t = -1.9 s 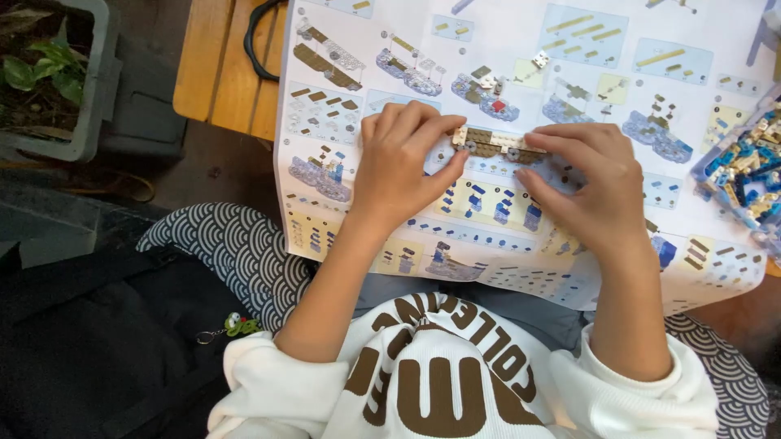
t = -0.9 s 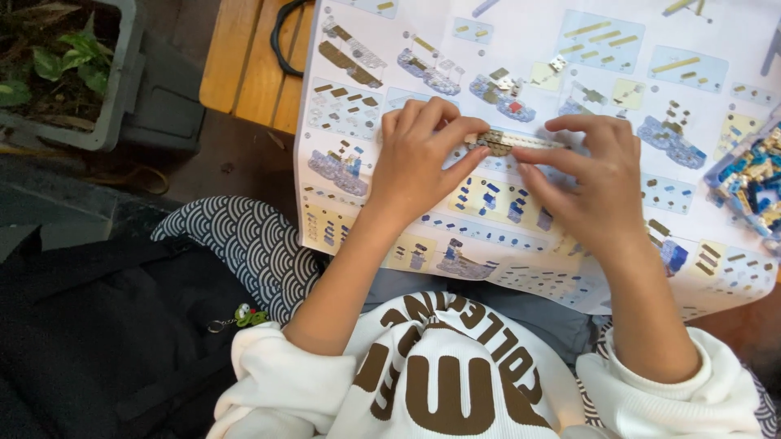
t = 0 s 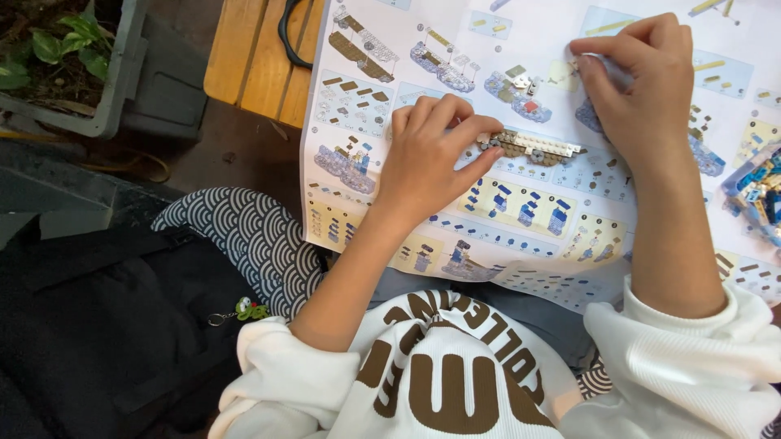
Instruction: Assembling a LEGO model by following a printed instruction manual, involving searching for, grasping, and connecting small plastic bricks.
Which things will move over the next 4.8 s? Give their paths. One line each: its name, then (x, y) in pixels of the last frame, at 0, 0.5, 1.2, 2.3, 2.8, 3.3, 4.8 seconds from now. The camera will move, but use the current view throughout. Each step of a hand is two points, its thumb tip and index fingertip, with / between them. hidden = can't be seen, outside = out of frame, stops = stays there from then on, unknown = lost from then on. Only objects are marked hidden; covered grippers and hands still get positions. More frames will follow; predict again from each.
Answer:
small white LEGO plate: (571, 59) (576, 67) (579, 70) (615, 145) (612, 144) (611, 145) (553, 169)
left hand: (500, 149)/(496, 132) (498, 150)/(496, 133) (499, 149)/(496, 131) (502, 153)/(496, 137) (501, 152)/(497, 136) (516, 159)/(511, 125) (552, 177)/(551, 165)
right hand: (583, 51)/(575, 39) (591, 60)/(585, 45) (592, 58)/(594, 57) (618, 139)/(632, 143) (619, 147)/(636, 128) (617, 145)/(626, 140) (558, 165)/(561, 165)

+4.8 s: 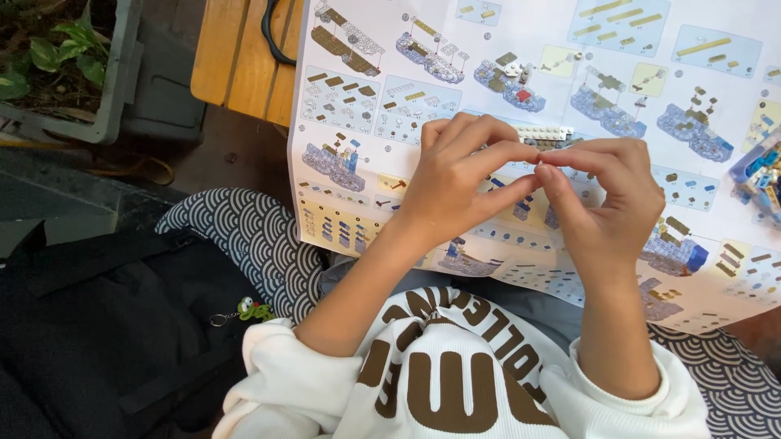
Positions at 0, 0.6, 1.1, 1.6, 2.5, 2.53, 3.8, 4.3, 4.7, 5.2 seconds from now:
small white LEGO plate: (539, 162) (543, 165) (537, 176) (532, 171) (533, 172) (532, 172) (555, 163) (551, 162) (543, 144) (541, 143)
left hand: (540, 171)/(538, 158) (534, 170)/(538, 166) (533, 169)/(533, 173) (536, 163)/(531, 167) (537, 161)/(532, 163) (537, 162)/(531, 163) (525, 142)/(537, 119) (527, 150)/(535, 118) (525, 146)/(532, 123) (526, 149)/(533, 125)
right hand: (546, 158)/(549, 158) (553, 167)/(556, 170) (537, 174)/(565, 151) (535, 166)/(559, 160) (540, 165)/(544, 174) (540, 165)/(544, 173) (557, 161)/(565, 165) (554, 161)/(561, 163) (545, 148)/(552, 147) (543, 146)/(555, 145)

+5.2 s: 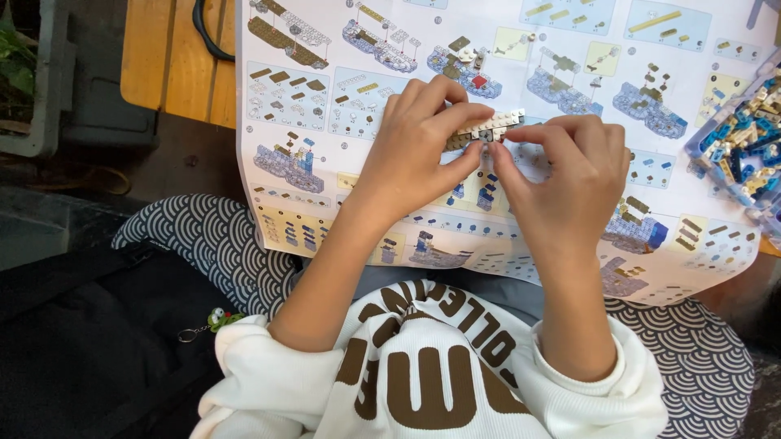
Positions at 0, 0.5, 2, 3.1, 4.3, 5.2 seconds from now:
brown and white LEGO boat assembly: (480, 129) (477, 132) (483, 130) (496, 142) (469, 142) (471, 124)
small white LEGO brick piece: (466, 55) (466, 55) (466, 55) (466, 55) (460, 51) (485, 122)
left hand: (483, 141)/(488, 116) (478, 142)/(484, 122) (470, 130)/(481, 117) (480, 129)/(478, 130) (460, 149)/(460, 139) (475, 135)/(480, 109)
right hand: (500, 136)/(511, 134) (488, 134)/(512, 153) (488, 122)/(500, 121) (497, 129)/(503, 136) (457, 52)/(464, 49) (495, 124)/(498, 124)

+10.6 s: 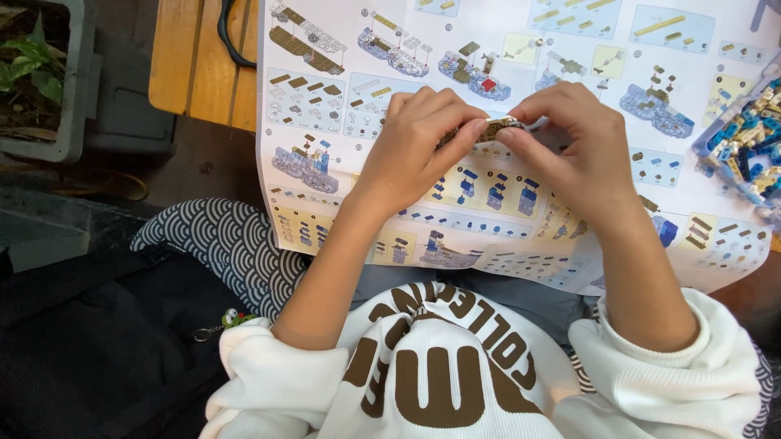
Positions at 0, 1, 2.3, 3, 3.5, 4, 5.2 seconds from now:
brown and white LEGO boat assembly: (495, 128) (489, 146) (467, 132) (456, 117) (456, 117) (456, 117) (749, 94)
tiny white LEGO piece: (539, 43) (539, 43) (529, 80) (485, 128) (488, 131) (482, 131) (698, 99)
left hand: (480, 127)/(487, 129) (488, 151)/(494, 138) (489, 150)/(485, 116) (475, 132)/(479, 120) (475, 137)/(483, 123) (474, 138)/(477, 124) (676, 96)/(681, 61)
right hand: (504, 131)/(509, 124) (501, 150)/(502, 140) (542, 70)/(540, 87) (490, 121)/(484, 124) (494, 128)/(497, 118) (486, 130)/(489, 123) (709, 100)/(716, 88)

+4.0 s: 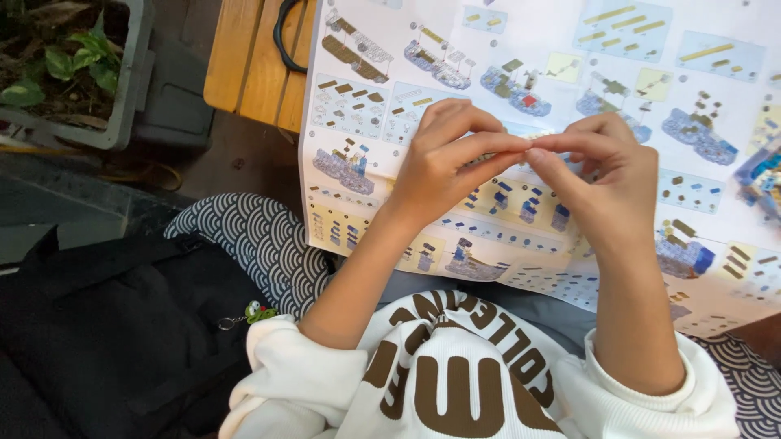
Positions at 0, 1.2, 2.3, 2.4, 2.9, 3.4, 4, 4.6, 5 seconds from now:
brown and white LEGO boat assembly: (525, 134) outside outside outside (579, 83) (570, 102) (679, 110) (623, 62) (627, 59)
tiny white LEGO piece: (528, 148) (757, 131) hidden hidden hidden hidden hidden hidden hidden
left hand: (521, 153)/(527, 140) (729, 125)/(737, 91) outside outside (600, 91)/(603, 26) (619, 83)/(601, 39) (676, 121)/(666, 64) (623, 82)/(608, 30) (621, 80)/(611, 28)
right hand: (532, 147)/(535, 140) (765, 131)/(772, 120) outside outside (584, 78)/(578, 58) (619, 98)/(595, 57) (673, 84)/(668, 88) (627, 51)/(612, 51) (618, 64)/(600, 63)

